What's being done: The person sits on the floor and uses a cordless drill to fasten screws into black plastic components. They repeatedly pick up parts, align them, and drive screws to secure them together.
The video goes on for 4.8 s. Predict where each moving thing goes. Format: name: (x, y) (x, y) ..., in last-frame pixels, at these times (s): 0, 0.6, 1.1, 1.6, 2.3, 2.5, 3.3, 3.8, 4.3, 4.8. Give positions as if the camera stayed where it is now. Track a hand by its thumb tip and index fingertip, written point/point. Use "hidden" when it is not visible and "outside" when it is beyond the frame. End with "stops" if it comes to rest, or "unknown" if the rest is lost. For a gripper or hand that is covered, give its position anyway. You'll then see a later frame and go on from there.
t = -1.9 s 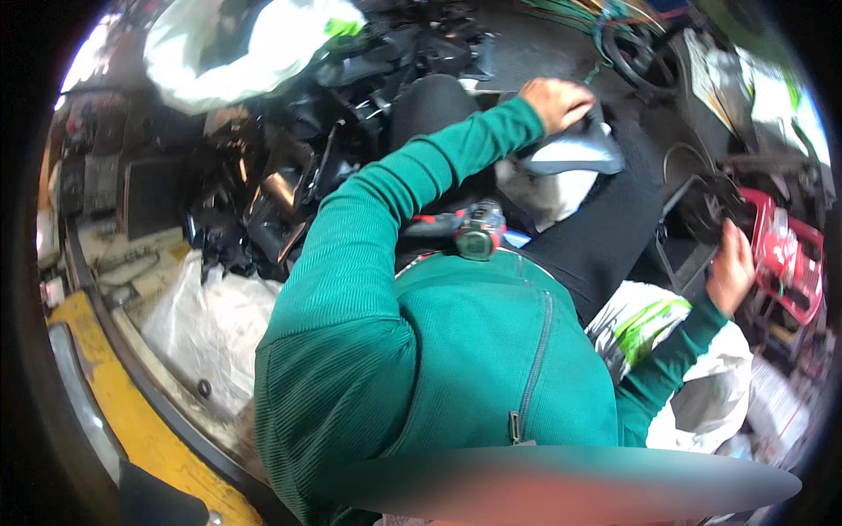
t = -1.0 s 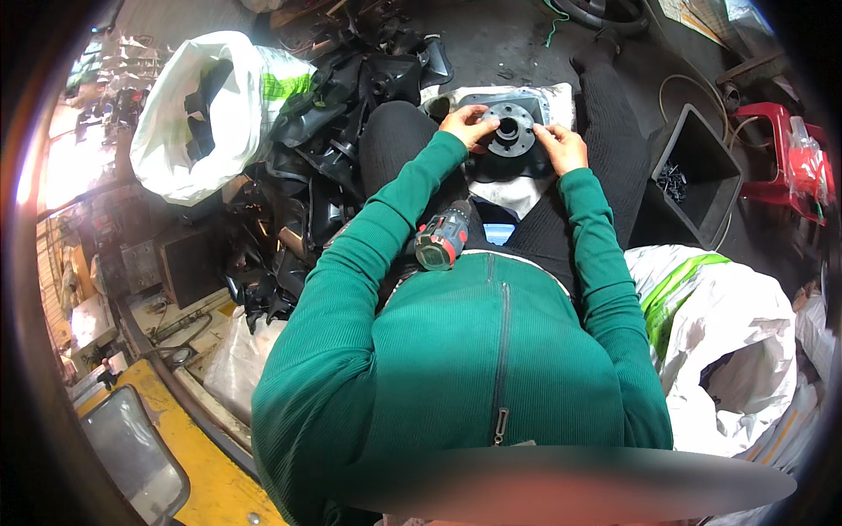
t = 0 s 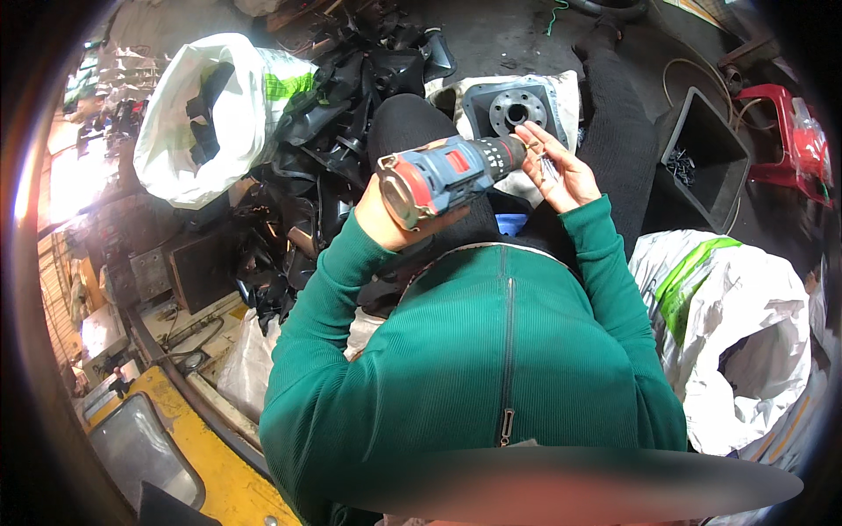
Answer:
blue and red cordless drill: (445, 176) (439, 176) (436, 189) (440, 191) (437, 113) (438, 105) (432, 92) (449, 84) (459, 91) (454, 93)
round black flange with holes: (517, 113) (517, 113) (517, 113) (517, 113) (509, 121) (509, 115) (497, 112) (498, 121) (501, 131) (490, 121)
left hand: (459, 218)/(456, 153) (457, 214)/(448, 158) (455, 225)/(452, 174) (453, 221)/(453, 163) (449, 148)/(429, 117) (445, 142)/(437, 107) (438, 127)/(424, 84) (438, 116)/(447, 84) (458, 122)/(458, 97) (460, 128)/(449, 87)
right hand: (551, 142)/(527, 124) (537, 148)/(513, 140) (536, 147)/(523, 137) (528, 146)/(518, 141) (525, 109)/(524, 124) (527, 104)/(528, 122) (517, 105)/(519, 124) (516, 118)/(525, 132) (519, 128)/(527, 143) (509, 122)/(518, 133)

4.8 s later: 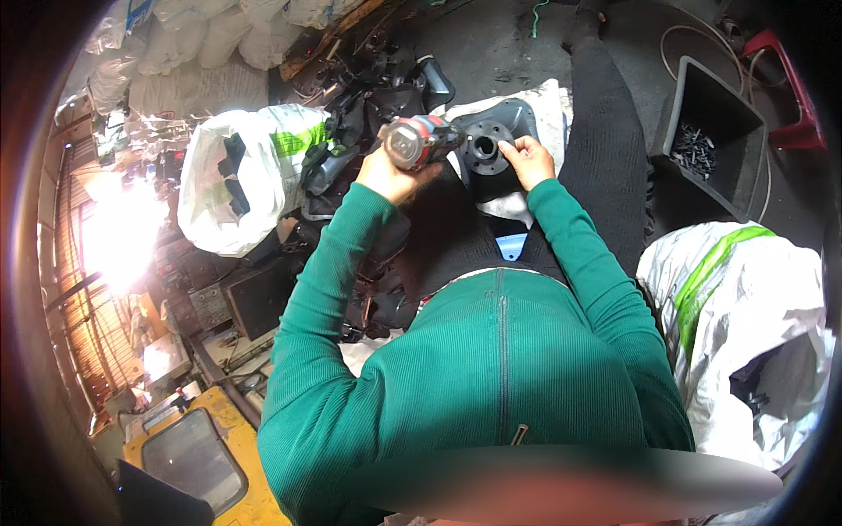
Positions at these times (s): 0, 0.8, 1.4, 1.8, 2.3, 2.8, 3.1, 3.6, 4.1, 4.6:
blue and red cordless drill: (421, 141) (443, 222) (433, 226) (442, 236) (426, 230) (420, 228) (419, 237) (412, 215) (419, 196) (424, 191)
handful of metal screws: hidden (535, 193) (524, 196) (524, 200) (528, 210) (529, 209) (524, 213) hidden hidden hidden
left hand: (435, 172)/(420, 133) (458, 259)/(453, 203) (449, 258)/(442, 197) (447, 264)/(445, 213) (442, 259)/(433, 205) (436, 260)/(428, 210) (425, 263)/(427, 213) (420, 243)/(420, 207) (426, 228)/(418, 191) (428, 220)/(422, 179)
right hand: (500, 146)/(514, 154) (540, 163)/(522, 144) (526, 162)/(509, 160) (522, 166)/(505, 160) (512, 190)/(500, 163) (515, 183)/(505, 181) (514, 192)/(506, 196) (531, 169)/(522, 173) (516, 127)/(519, 144) (506, 129)/(507, 128)

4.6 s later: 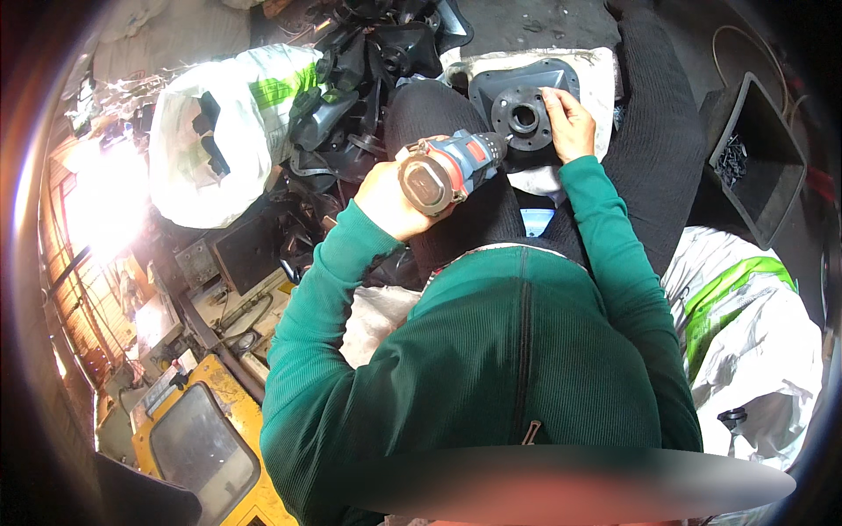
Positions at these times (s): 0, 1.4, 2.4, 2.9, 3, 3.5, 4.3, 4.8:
blue and red cordless drill: (450, 168) (470, 169) (492, 208) (467, 207) (467, 208) (464, 217) (490, 153) (509, 158)
handful of metal screws: hidden hidden (589, 187) (585, 197) (584, 197) (569, 192) hidden hidden
left hand: (453, 205)/(448, 152) (461, 199)/(467, 149) (500, 254)/(507, 198) (477, 257)/(480, 202) (476, 259)/(485, 205) (465, 252)/(478, 192) (480, 196)/(481, 151) (504, 186)/(514, 135)
right hand: (545, 95)/(543, 91) (540, 100)/(541, 98) (598, 139)/(556, 137) (573, 167)/(558, 157) (571, 165)/(557, 156) (560, 158)/(540, 146) (536, 141)/(535, 145) (524, 150)/(530, 165)

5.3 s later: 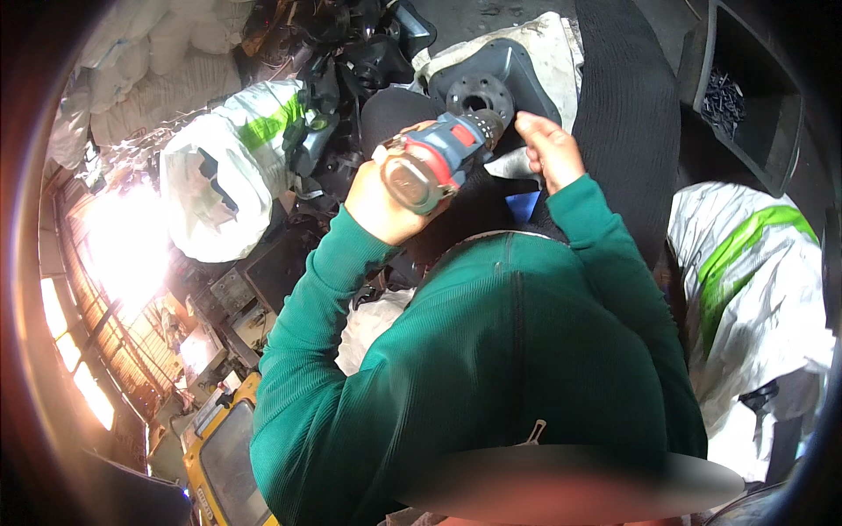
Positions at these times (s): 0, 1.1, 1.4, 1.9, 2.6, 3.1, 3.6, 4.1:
blue and red cordless drill: (438, 156) (417, 223) (411, 214) (402, 205) (392, 159) (420, 116) (431, 121) (442, 172)
handful of metal screws: hidden (547, 182) (537, 168) (527, 163) hidden hidden hidden hidden
left hand: (447, 193)/(441, 141) (440, 270)/(429, 231) (430, 265)/(422, 224) (417, 257)/(411, 213) (410, 204)/(392, 161) (425, 153)/(414, 123) (437, 147)/(435, 90) (443, 207)/(428, 143)
right hand: (519, 122)/(514, 124) (536, 159)/(521, 146) (533, 153)/(523, 142) (524, 152)/(516, 142) (544, 89)/(533, 88) (497, 74)/(500, 83) (501, 80)/(505, 90) (489, 75)/(514, 92)

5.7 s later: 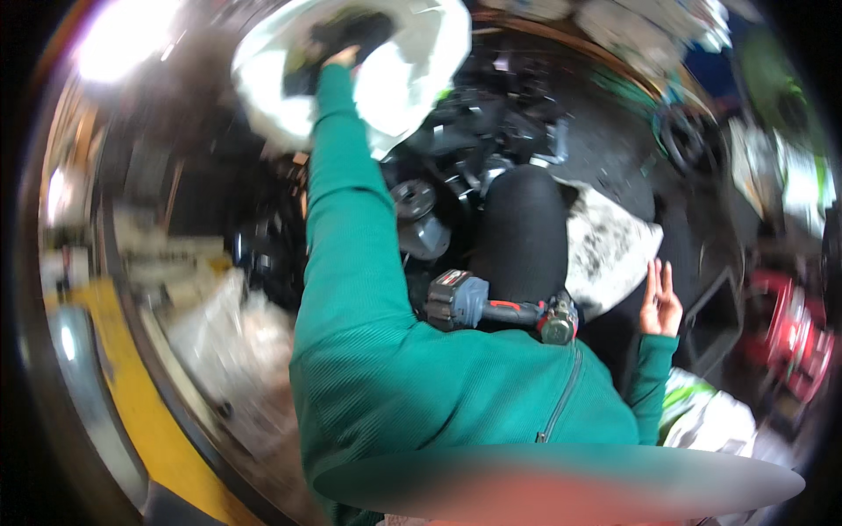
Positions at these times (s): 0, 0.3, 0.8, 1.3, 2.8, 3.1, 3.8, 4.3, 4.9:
blue and red cordless drill: (526, 314) (526, 314) (526, 314) (526, 314) (526, 314) (526, 314) (526, 314) (536, 317) (590, 306)
square black plastic horn: (353, 36) (371, 36) (574, 184) (582, 237) (611, 264) (619, 268) (649, 283) stops
round black flange with holes: hidden hidden hidden hidden (720, 479) (664, 283) (614, 258) (633, 267) (633, 267)
left hand: (347, 41)/(345, 51) (352, 41)/(343, 50) (512, 110)/(515, 99) (575, 202)/(569, 179) (577, 210)/(575, 186) (594, 248)/(595, 230) (598, 246)/(601, 224) (520, 325)/(545, 291) (582, 330)/(614, 288)
right hand: (659, 294)/(664, 263) (666, 303)/(658, 290) (617, 260)/(630, 266) (653, 266)/(648, 256) (724, 477)/(729, 473) (674, 290)/(663, 295) (623, 253)/(621, 263) (641, 283)/(638, 266) (641, 297)/(649, 263)

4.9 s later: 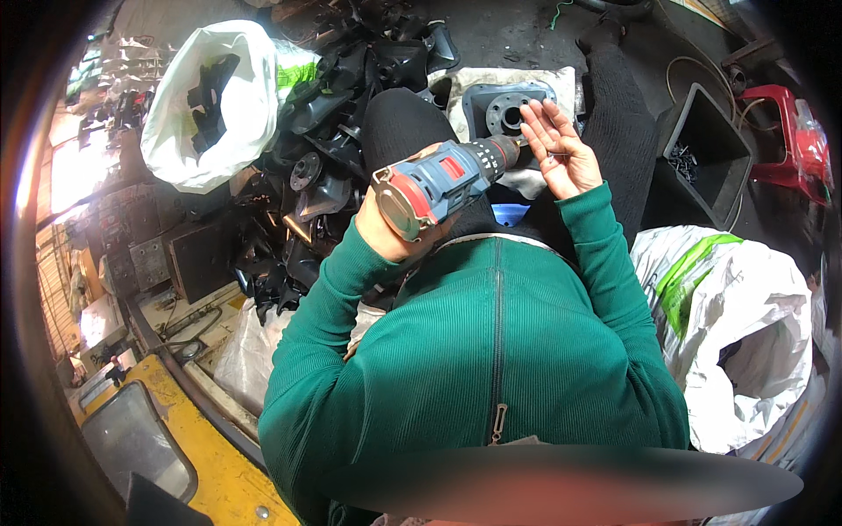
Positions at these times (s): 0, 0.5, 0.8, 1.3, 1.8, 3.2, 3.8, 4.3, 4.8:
blue and red cordless drill: (441, 184) (441, 188) (432, 187) (418, 190) (419, 169) (442, 92) (453, 88) (464, 87) (485, 163)
square black plastic horn: (507, 118) (507, 118) (507, 118) (507, 118) (507, 118) (522, 126) (516, 121) (513, 125) (515, 111)
handful of metal screws: (551, 158) (536, 152) (531, 149) (513, 161) hidden hidden hidden hidden hidden
left hand: (454, 214)/(457, 151) (450, 220)/(452, 156) (442, 220)/(444, 171) (423, 231)/(424, 191) (427, 207)/(429, 170) (439, 132)/(432, 90) (442, 125)/(440, 99) (453, 123)/(452, 96) (479, 206)/(491, 146)
right hand: (552, 144)/(543, 104) (545, 136)/(521, 112) (540, 126)/(511, 114) (522, 157)/(514, 149) (541, 139)/(531, 138) (518, 111)/(524, 131) (516, 121)/(533, 142) (520, 119)/(539, 140) (573, 125)/(549, 111)

